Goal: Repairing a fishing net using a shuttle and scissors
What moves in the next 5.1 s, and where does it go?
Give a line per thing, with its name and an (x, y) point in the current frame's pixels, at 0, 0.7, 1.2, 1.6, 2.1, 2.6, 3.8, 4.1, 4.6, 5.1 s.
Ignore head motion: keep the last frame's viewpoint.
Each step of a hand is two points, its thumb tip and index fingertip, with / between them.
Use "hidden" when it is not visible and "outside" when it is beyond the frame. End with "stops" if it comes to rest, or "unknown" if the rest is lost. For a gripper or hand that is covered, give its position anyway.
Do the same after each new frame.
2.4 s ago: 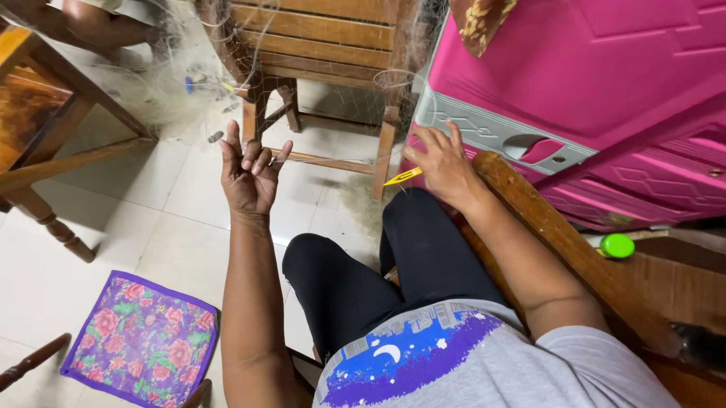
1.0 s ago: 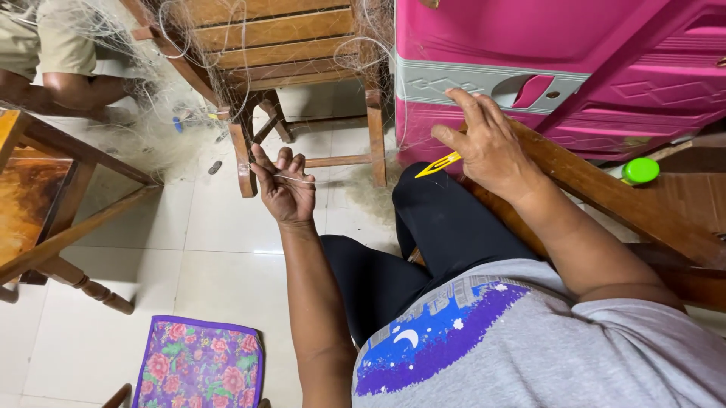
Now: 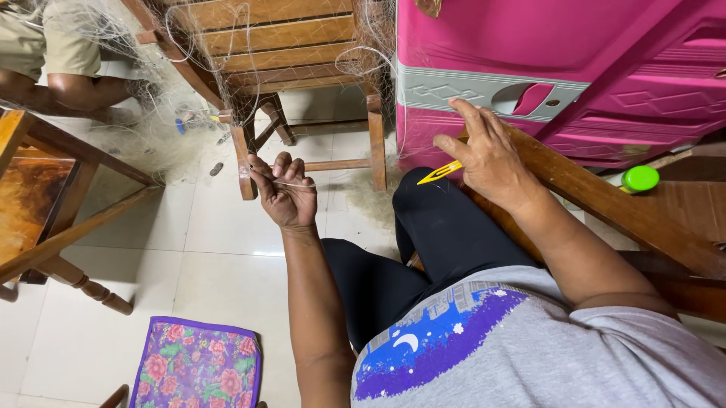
yellow netting shuttle: (441, 172) (439, 177) (443, 178) (581, 146) (513, 221) (449, 197) (422, 188) (421, 161) (381, 122) (392, 130)
translucent nylon fishing net: (278, 159) (279, 157) (275, 158) (274, 142) (286, 134) (296, 139) (277, 122) (278, 118) (304, 119) (384, 140)
left hand: (250, 172)/(246, 153) (251, 172)/(246, 152) (251, 173)/(246, 150) (264, 161)/(260, 140) (279, 154)/(271, 141) (281, 153)/(283, 140) (264, 147)/(267, 132) (261, 135)/(265, 122) (283, 126)/(287, 114) (388, 140)/(396, 151)
right hand: (465, 142)/(438, 138) (461, 143)/(432, 140) (467, 144)/(422, 140) (559, 145)/(536, 136) (520, 228)/(500, 231) (451, 203)/(443, 197) (424, 186)/(426, 185) (422, 167)/(423, 163) (396, 131)/(383, 124) (418, 128)/(412, 130)

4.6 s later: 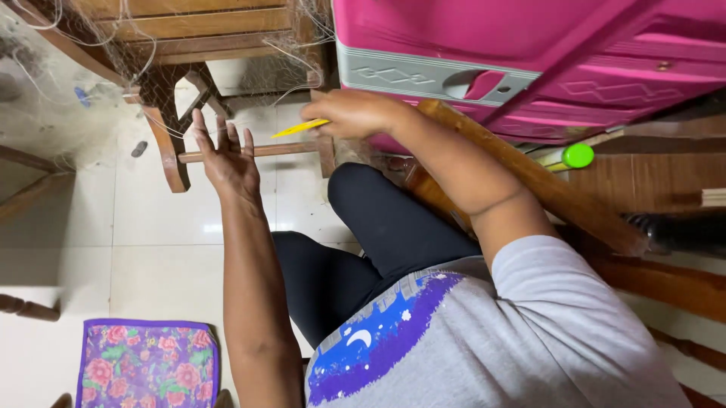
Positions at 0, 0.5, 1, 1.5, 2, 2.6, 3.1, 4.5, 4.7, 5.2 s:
yellow netting shuttle: (301, 128) (328, 160) (499, 211) (517, 236) hidden hidden hidden hidden (505, 250) (505, 250)
translucent nylon fishing net: (216, 119) (309, 142) (289, 141) (286, 148) (271, 155) (276, 151) (313, 100) (314, 109) (348, 88) (415, 89)
left hand: (189, 129)/(193, 112) (313, 143)/(324, 153) (278, 141)/(290, 153) (273, 136)/(282, 150) (261, 152)/(274, 165) (263, 145)/(278, 157) (219, 149)/(235, 157) (325, 137)/(327, 108) (314, 142)/(320, 134) (312, 122)/(313, 124)
right hand: (318, 138)/(303, 130) (338, 140)/(332, 143) (492, 214)/(503, 221) (500, 240)/(512, 237) (388, 167)/(394, 153) (362, 168)/(355, 127) (377, 46)/(377, 64) (285, 46)/(294, 61) outside (531, 39)/(548, 40)

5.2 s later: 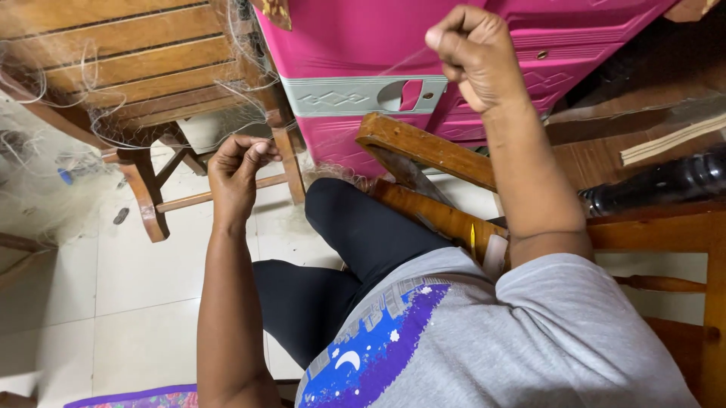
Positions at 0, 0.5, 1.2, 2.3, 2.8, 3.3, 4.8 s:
translucent nylon fishing net: (346, 96) (354, 132) (430, 132) (233, 200) (305, 178) (323, 174) (350, 192)
left hand: (263, 142)/(266, 145) (169, 149)/(170, 157) (120, 165)/(120, 171) (212, 198)/(217, 199) (257, 176)/(264, 173) (259, 174)/(265, 167) (339, 198)/(335, 195)
right hand: (429, 38)/(441, 35) (494, 95)/(491, 88) (479, 66)/(479, 64) unknown

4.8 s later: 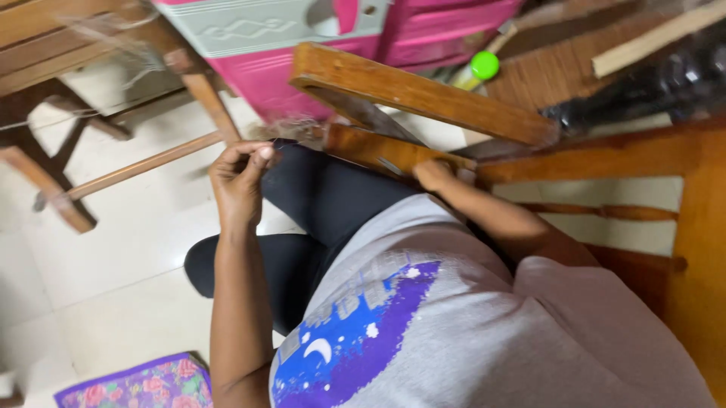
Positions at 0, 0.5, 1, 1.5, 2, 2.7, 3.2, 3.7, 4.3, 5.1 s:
black-handled metal scissors: (394, 169) (403, 162) (413, 154) (347, 108) (147, 65) (132, 30) outside (129, 1) outside (183, 46)
translucent nylon fishing net: (284, 138) (188, 145) (151, 132) (142, 125) (142, 130) (118, 113) (89, 110) (119, 113) (118, 118) (149, 132)
left hand: (271, 147)/(266, 144) (174, 139)/(175, 138) (143, 131)/(141, 129) (140, 124)/(136, 122) (145, 135)/(142, 130) (158, 141)/(126, 117) (69, 148)/(79, 132) (157, 137)/(150, 120) (106, 152)/(107, 149) (105, 147)/(114, 144)
right hand: (417, 179)/(420, 181) (424, 172)/(420, 174) (430, 161)/(430, 159) (330, 145)/(344, 120) (136, 120)/(152, 95) (104, 97)/(114, 65) (104, 77)/(109, 35) (102, 99)/(114, 63) (139, 87)/(151, 55) (169, 120)/(186, 93)

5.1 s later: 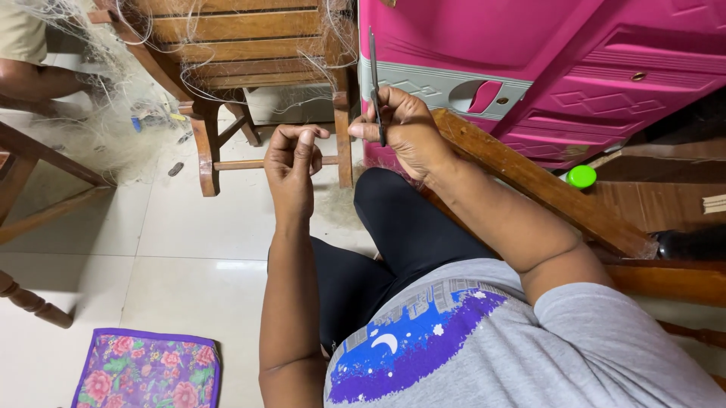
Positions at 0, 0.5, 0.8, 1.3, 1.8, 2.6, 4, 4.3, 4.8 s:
black-handled metal scissors: (375, 88) (373, 108) (374, 114) (399, 165) (397, 177) (399, 184) (403, 171) (402, 171) (411, 168)
translucent nylon fishing net: (335, 131) (336, 141) (330, 141) (300, 135) (302, 137) (330, 129) (343, 132) (343, 133) (328, 125)
left hand: (308, 130)/(312, 131) (302, 130)/(305, 129) (294, 131)/(297, 131) (279, 131)/(281, 130) (281, 131)/(281, 131) (319, 129)/(324, 132) (334, 133)/(340, 136) (333, 133)/(337, 137) (319, 127)/(324, 130)
right hand: (350, 128)/(368, 115) (351, 144)/(369, 131) (358, 151)/(374, 137) (412, 198)/(422, 181) (418, 205)/(428, 186) (408, 219)/(421, 211) (413, 203)/(429, 198) (412, 203)/(430, 199) (413, 207)/(425, 203)

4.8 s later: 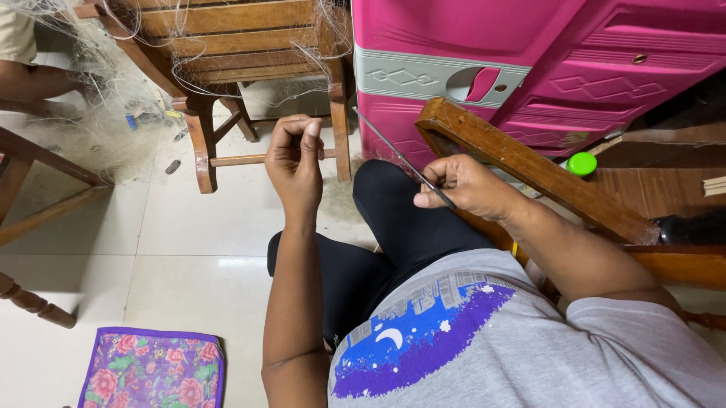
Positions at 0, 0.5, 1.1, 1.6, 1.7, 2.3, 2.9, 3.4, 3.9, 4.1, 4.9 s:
black-handled metal scissors: (407, 162) (396, 187) (393, 187) (395, 187) (399, 188) (411, 149) (406, 150) (404, 151) (418, 150) (410, 183) (400, 187)
translucent nylon fishing net: (321, 120) (312, 123) (325, 127) (324, 127) (323, 126) (335, 126) (348, 131) (349, 134) (341, 126) (328, 122) (336, 131)
left hand: (313, 123)/(318, 126) (303, 128)/(308, 128) (313, 130)/(318, 130) (314, 130)/(317, 131) (312, 129)/(316, 131) (327, 127)/(332, 127) (345, 129)/(348, 133) (350, 131)/(352, 138) (334, 126)/(339, 126) (318, 123)/(323, 122) (325, 130)/(327, 129)
right hand: (410, 202)/(423, 197) (402, 224)/(412, 226) (400, 219)/(415, 227) (404, 219)/(421, 227) (407, 220)/(424, 229) (438, 176)/(454, 160) (438, 179)/(454, 161) (436, 178)/(451, 163) (424, 190)/(435, 184) (423, 221)/(432, 226) (412, 212)/(425, 228)

